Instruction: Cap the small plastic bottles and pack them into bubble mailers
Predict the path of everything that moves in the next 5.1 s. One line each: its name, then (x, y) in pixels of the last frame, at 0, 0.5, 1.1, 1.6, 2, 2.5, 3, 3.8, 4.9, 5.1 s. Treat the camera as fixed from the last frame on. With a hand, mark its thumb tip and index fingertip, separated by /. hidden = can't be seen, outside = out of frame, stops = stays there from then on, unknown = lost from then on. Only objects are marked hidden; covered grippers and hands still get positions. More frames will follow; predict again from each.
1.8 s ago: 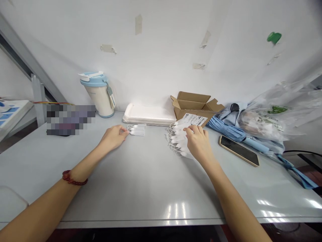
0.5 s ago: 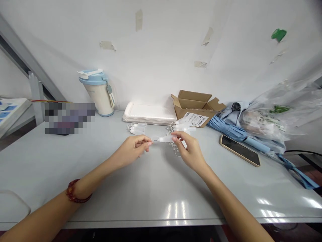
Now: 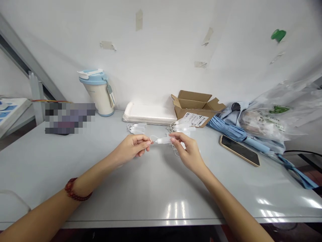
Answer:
small translucent plastic bottle with white needle cap: (165, 141) (164, 141) (161, 143) (160, 144) (160, 145) (162, 143) (161, 145) (162, 144) (160, 147) (160, 147)
right hand: (173, 139)/(168, 137) (172, 139)/(168, 137) (167, 144)/(165, 142) (166, 145)/(164, 144) (165, 147)/(164, 145) (167, 143)/(166, 143) (166, 144)/(165, 145) (167, 144)/(166, 144) (164, 147)/(163, 147) (163, 148)/(163, 147)

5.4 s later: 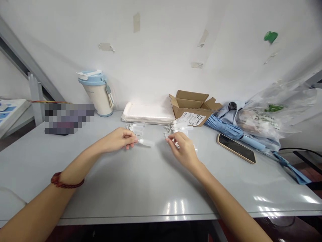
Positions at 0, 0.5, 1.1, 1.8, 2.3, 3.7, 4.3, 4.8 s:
small translucent plastic bottle with white needle cap: (146, 143) (136, 137) stops
small translucent plastic bottle with white needle cap: hidden hidden hidden (181, 127) (180, 129) (164, 141) (163, 143) (162, 146)
left hand: (140, 141)/(135, 147) (129, 137)/(123, 143) (129, 136)/(121, 141) (131, 139)/(130, 137) (140, 138)/(140, 135) (151, 142)/(151, 147) (151, 142)/(149, 147) (151, 146)/(148, 151)
right hand: (169, 139)/(167, 140) (178, 132)/(176, 126) (181, 131)/(178, 125) (180, 131)/(177, 133) (179, 132)/(175, 128) (166, 141)/(165, 138) (163, 145)/(160, 140) (162, 147)/(158, 144)

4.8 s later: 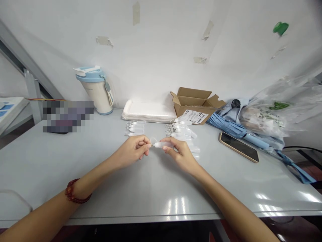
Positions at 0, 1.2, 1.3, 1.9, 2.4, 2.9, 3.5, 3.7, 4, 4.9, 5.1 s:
small translucent plastic bottle with white needle cap: (163, 145) (165, 143) (164, 144) (162, 146) (162, 146) (160, 147) (147, 147) (137, 140) (136, 140) (139, 138) hidden
left hand: (152, 145)/(150, 151) (154, 144)/(153, 148) (154, 144)/(151, 150) (153, 146)/(150, 152) (154, 146)/(150, 152) (152, 149)/(148, 154) (139, 147)/(134, 151) (130, 141)/(124, 145) (129, 139)/(125, 137) (139, 140)/(138, 134) (140, 139)/(140, 135)
right hand: (163, 146)/(159, 143) (164, 144)/(161, 143) (164, 145)/(160, 144) (162, 147)/(159, 145) (162, 147)/(159, 144) (160, 149)/(157, 146) (161, 148)/(157, 147) (163, 147)/(160, 147) (165, 146)/(161, 147) (181, 132)/(177, 132) (196, 129)/(188, 125)

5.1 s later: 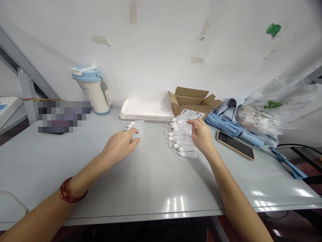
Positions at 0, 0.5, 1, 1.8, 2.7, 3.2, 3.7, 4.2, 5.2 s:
small translucent plastic bottle with white needle cap: (184, 124) (184, 124) (187, 124) (164, 139) (160, 142) (160, 142) (158, 144) (156, 147) (161, 145)
left hand: (137, 138)/(138, 134) (138, 138)/(139, 135) (138, 138)/(139, 136) (149, 138)/(149, 143) (149, 139)/(144, 148) (150, 138)/(144, 147) (149, 140)/(145, 148) (150, 142)/(146, 151) (151, 141)/(149, 146)
right hand: (193, 128)/(185, 124) (191, 133)/(188, 129) (192, 130)/(188, 125) (167, 143)/(160, 138) (165, 146)/(156, 141) (164, 146)/(156, 141) (163, 148)/(155, 143) (161, 153)/(153, 146) (159, 149)/(158, 143)

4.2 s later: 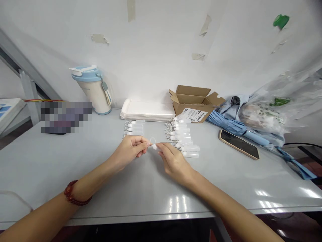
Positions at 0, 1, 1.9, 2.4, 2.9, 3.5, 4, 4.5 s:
small translucent plastic bottle with white needle cap: (157, 147) (163, 145) (160, 144) (161, 145) (162, 142) (161, 146) (150, 132) (136, 122)
left hand: (152, 142)/(147, 151) (152, 141)/(150, 146) (150, 140)/(144, 150) (150, 141)/(146, 149) (150, 138)/(146, 147) (151, 143)/(149, 150) (140, 131)/(137, 138) (127, 122)/(127, 125)
right hand: (162, 153)/(154, 146) (160, 149)/(159, 143) (163, 148)/(159, 143) (162, 148)/(158, 144) (163, 147)/(160, 142) (163, 148)/(159, 145) (169, 139)/(166, 134) (179, 134)/(175, 132)

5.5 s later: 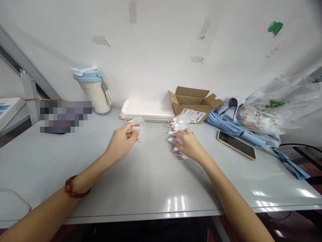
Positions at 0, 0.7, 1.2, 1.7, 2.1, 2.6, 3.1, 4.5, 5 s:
small translucent plastic bottle with white needle cap: (176, 140) (170, 137) (166, 141) (165, 143) (164, 143) (164, 145) (162, 147) (161, 143) (160, 144)
left hand: (140, 131)/(141, 126) (147, 139)/(149, 135) (153, 144)/(153, 147) (153, 142)/(153, 147) (153, 143)/(153, 147) (154, 144)/(153, 149) (154, 147)/(154, 152) (152, 143)/(150, 149) (152, 145)/(149, 151)
right hand: (174, 141)/(172, 140) (170, 137)/(167, 136) (168, 137)/(164, 143) (166, 138)/(163, 144) (165, 139)/(163, 146) (165, 139)/(164, 147) (163, 141)/(163, 150) (165, 139)/(163, 146) (164, 139)/(165, 150)

